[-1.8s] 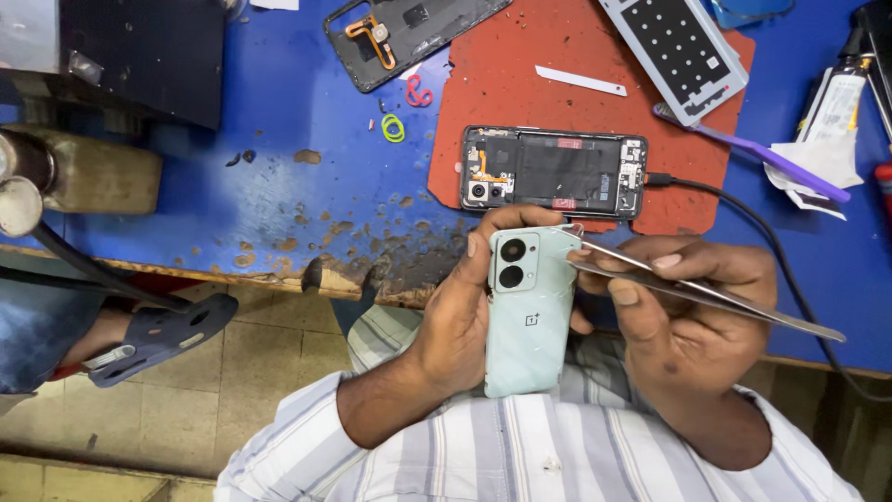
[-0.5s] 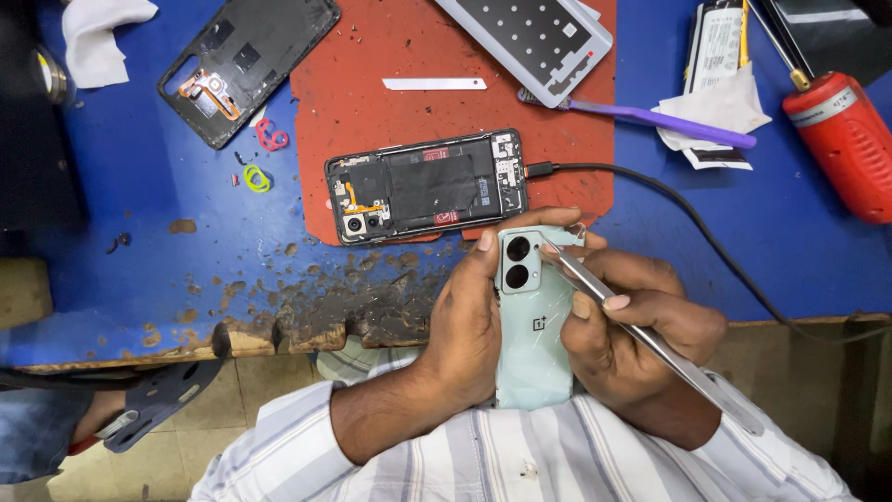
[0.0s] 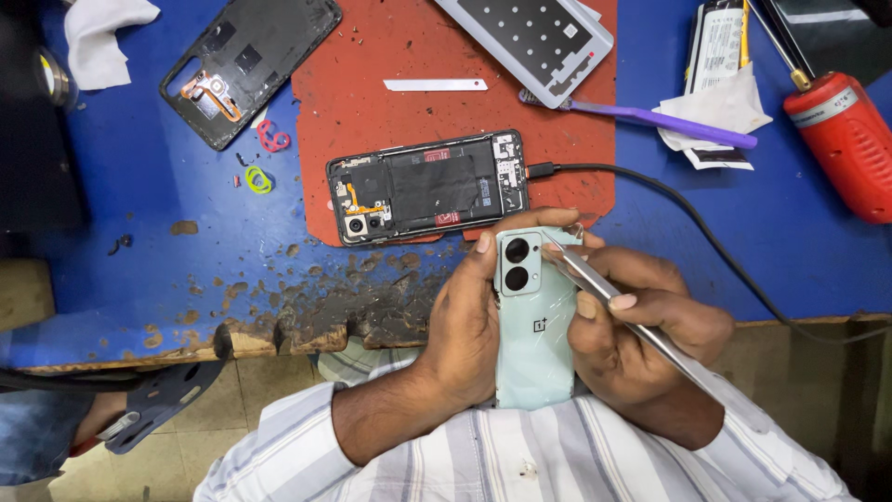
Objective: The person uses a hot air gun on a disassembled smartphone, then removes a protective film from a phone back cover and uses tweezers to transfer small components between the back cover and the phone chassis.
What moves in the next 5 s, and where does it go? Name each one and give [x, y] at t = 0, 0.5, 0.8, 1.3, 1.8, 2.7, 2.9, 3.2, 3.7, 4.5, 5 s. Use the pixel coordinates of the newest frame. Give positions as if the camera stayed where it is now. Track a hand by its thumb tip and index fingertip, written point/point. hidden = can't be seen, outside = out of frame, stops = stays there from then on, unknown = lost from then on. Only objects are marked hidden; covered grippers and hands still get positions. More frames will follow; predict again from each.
cracked mint-green phone back cover with black inner side: [537, 318] [535, 316] [534, 317] [535, 314] [509, 348] [441, 333] [436, 330] [425, 323] [405, 320] [350, 290] [329, 342]
long metal tweezers: [648, 332] [645, 333] [640, 336] [653, 325] [757, 269] [628, 275] [616, 268] [595, 248] [586, 261] [507, 127] [530, 222]
left hand: [478, 230]/[569, 219] [477, 228]/[567, 220] [478, 232]/[565, 221] [480, 229]/[566, 216] [475, 289]/[506, 209] [452, 313]/[428, 235] [446, 310]/[425, 236] [437, 305]/[416, 233] [405, 284]/[406, 242] [371, 239]/[360, 213] [352, 293]/[326, 236]
right hand: [579, 296]/[623, 288] [575, 303]/[615, 288] [569, 301]/[609, 296] [582, 293]/[631, 282] [711, 265]/[741, 251] [570, 271]/[606, 261] [559, 264]/[593, 258] [544, 257]/[575, 246] [533, 272]/[565, 248] [431, 141]/[455, 124] [458, 241]/[488, 223]

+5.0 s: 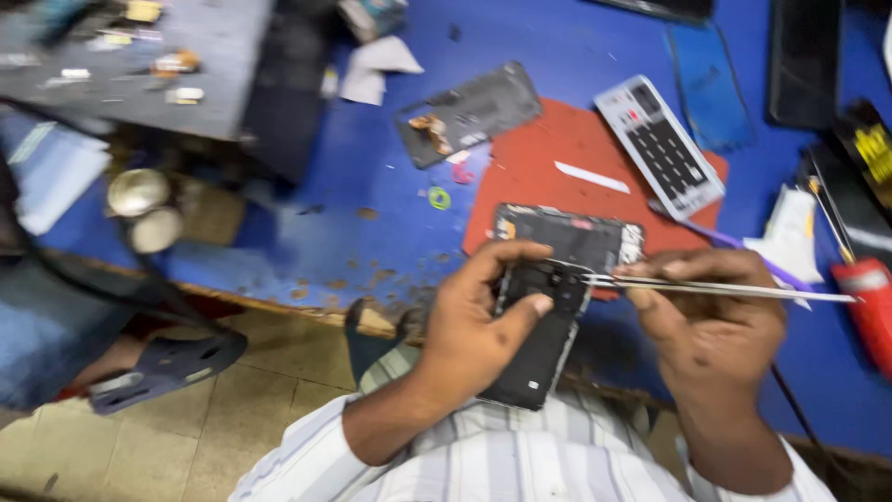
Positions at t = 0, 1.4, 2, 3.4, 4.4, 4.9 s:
cracked mint-green phone back cover with black inner side: [537, 332] [512, 340] [382, 248] [342, 239] stops
intact mint-green phone back cover with grey inner side and dotted black pad: [659, 146] [659, 146] [659, 146] [723, 321] [688, 330] [681, 347]
long metal tweezers: [718, 289] [706, 259] [887, 264] outside outside outside
left hand: [547, 304]/[545, 256] [523, 296]/[517, 244] [452, 163]/[470, 137] [808, 278]/[821, 248] [771, 274]/[766, 263] [762, 263]/[757, 266]
right hand: [644, 290]/[679, 282] [643, 279]/[673, 269] [832, 274]/[869, 274] outside [835, 273]/[886, 254] [867, 269]/outside

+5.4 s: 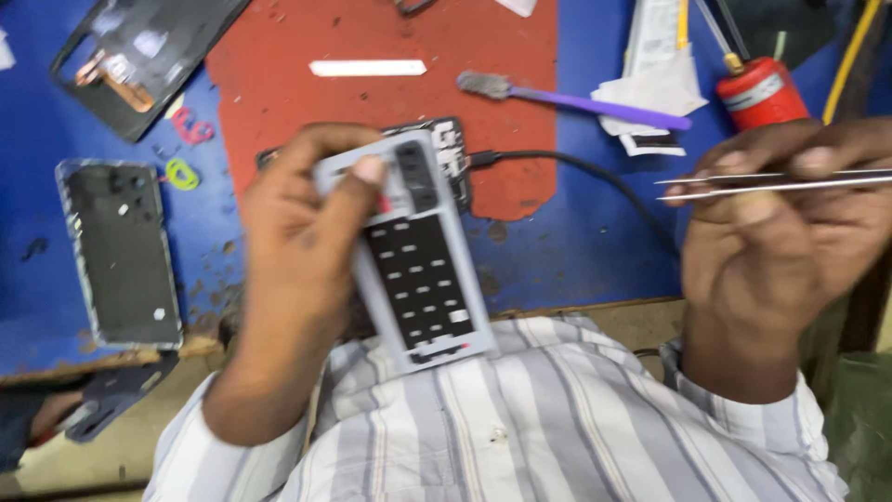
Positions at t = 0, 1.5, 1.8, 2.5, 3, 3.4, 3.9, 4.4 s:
intact mint-green phone back cover with grey inner side and dotted black pad: [407, 254] [518, 216] [515, 188] [486, 190] [474, 196] [469, 202] [449, 203] [454, 212]
long metal tweezers: [794, 183] [593, 172] [454, 214] [402, 238] [366, 261] [351, 269] [309, 278] [331, 281]
left hand: [379, 166]/[387, 149] [441, 217]/[437, 171] [419, 234]/[436, 143] [376, 280]/[391, 137] [354, 301]/[370, 143] [357, 294]/[366, 144] [337, 341]/[353, 154] [335, 304]/[349, 152]
right hand: [773, 194]/[809, 173] [532, 202]/[546, 192] [450, 208]/[455, 189] [428, 230]/[398, 184] [410, 264]/[383, 201] [391, 271]/[361, 208] [379, 296]/[347, 221] [381, 287]/[324, 216]

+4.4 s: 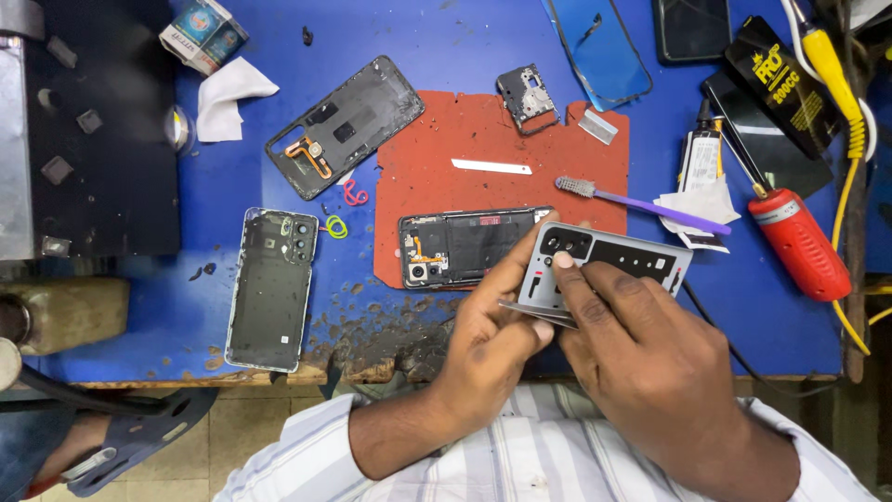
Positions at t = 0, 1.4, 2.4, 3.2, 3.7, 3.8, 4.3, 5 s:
intact mint-green phone back cover with grey inner side and dotted black pad: [604, 278] [573, 319] [574, 314] [568, 324] [577, 352] [575, 365] [598, 332] [565, 316]
long metal tweezers: [544, 314] [660, 307] [666, 316] [658, 293] [656, 303] [647, 307] hidden hidden
left hand: [538, 335]/[553, 221] [531, 279]/[548, 239] [542, 286]/[558, 251] [535, 296]/[539, 229] [490, 313]/[516, 284] [491, 324]/[521, 311] [498, 294]/[496, 292] [487, 259]/[495, 294]
right hand: [576, 324]/[561, 260] [636, 322]/[624, 297] [633, 327]/[628, 303] [626, 320]/[612, 301] [628, 329]/[611, 320] [622, 334]/[604, 327] [684, 343]/[579, 312] [657, 291]/[550, 296]

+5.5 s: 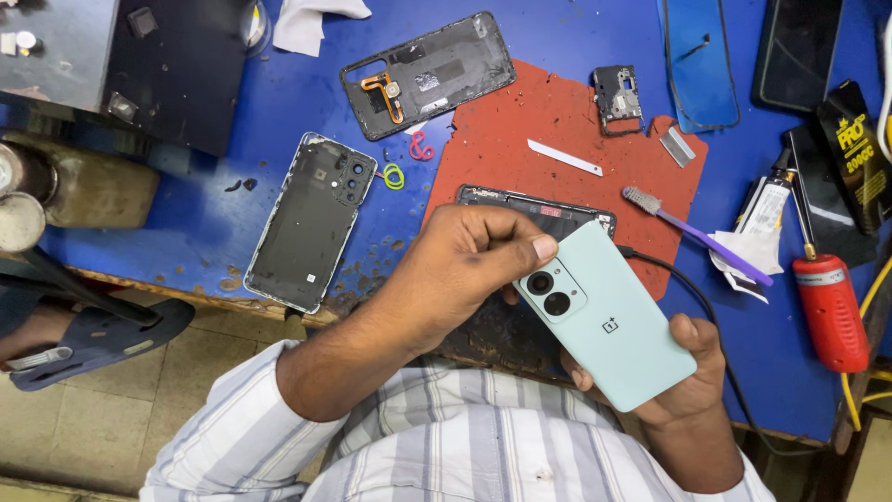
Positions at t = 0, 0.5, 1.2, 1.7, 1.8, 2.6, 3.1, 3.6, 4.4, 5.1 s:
intact mint-green phone back cover with grey inner side and dotted black pad: [604, 317] [611, 301] [608, 294] [595, 272] [578, 280] [548, 319] [552, 327] [551, 326] [616, 240] [624, 257]
long metal tweezers: hidden hidden hidden hidden [604, 305] [730, 320] [714, 321] [713, 315] [740, 299] [751, 266]
left hand: [547, 244]/[551, 268] [544, 226]/[564, 241] [527, 185]/[577, 202] [516, 198]/[577, 172] [511, 195]/[577, 168] [504, 214]/[594, 232] [521, 236]/[586, 256] [520, 235]/[584, 254] [595, 252]/[571, 164] [617, 264]/[611, 165]
right hand: [693, 321]/[582, 289] [699, 313]/[585, 273] [689, 294]/[578, 271] [585, 341]/[621, 269] [561, 348]/[610, 277] [674, 315]/[691, 297] [645, 312]/[673, 295] [635, 308]/[664, 295] [647, 291]/[656, 272] [665, 245]/[683, 229]

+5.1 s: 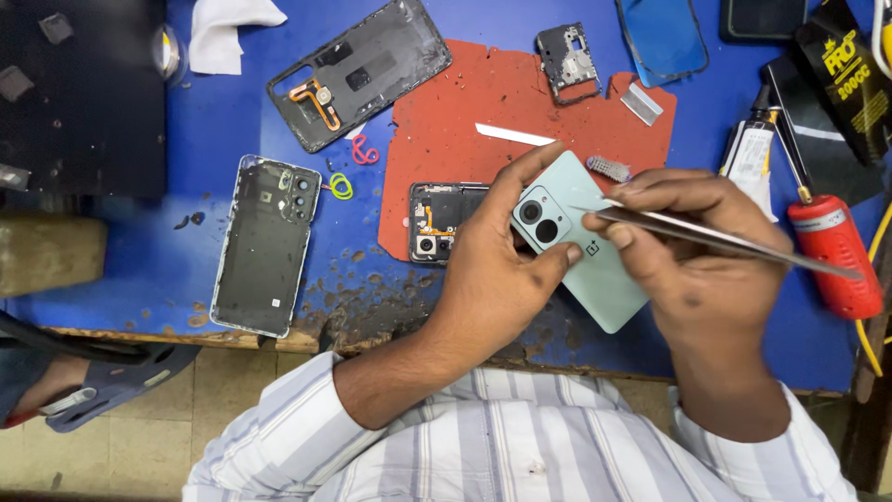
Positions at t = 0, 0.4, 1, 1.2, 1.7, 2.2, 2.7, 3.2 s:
intact mint-green phone back cover with grey inner side and dotted black pad: [585, 243] [583, 236] [590, 228] [591, 213] [613, 211] [689, 203] [673, 207] [681, 198]
long metal tweezers: [718, 240] [670, 240] [764, 234] [647, 250] [639, 252] [770, 181] [772, 195] [738, 183]
left hand: [580, 251]/[558, 145] [576, 235]/[557, 154] [571, 233]/[559, 160] [567, 224]/[552, 151] [555, 244]/[551, 191] [510, 203]/[526, 164] [489, 143]/[494, 129] [462, 144]/[491, 113]
right hand: [623, 227]/[642, 206] [582, 213]/[596, 203] [674, 205]/[680, 203] [612, 258]/[647, 200] [610, 269]/[654, 198] [738, 241]/[683, 201] [705, 242]/[701, 201] [708, 221]/[714, 183]

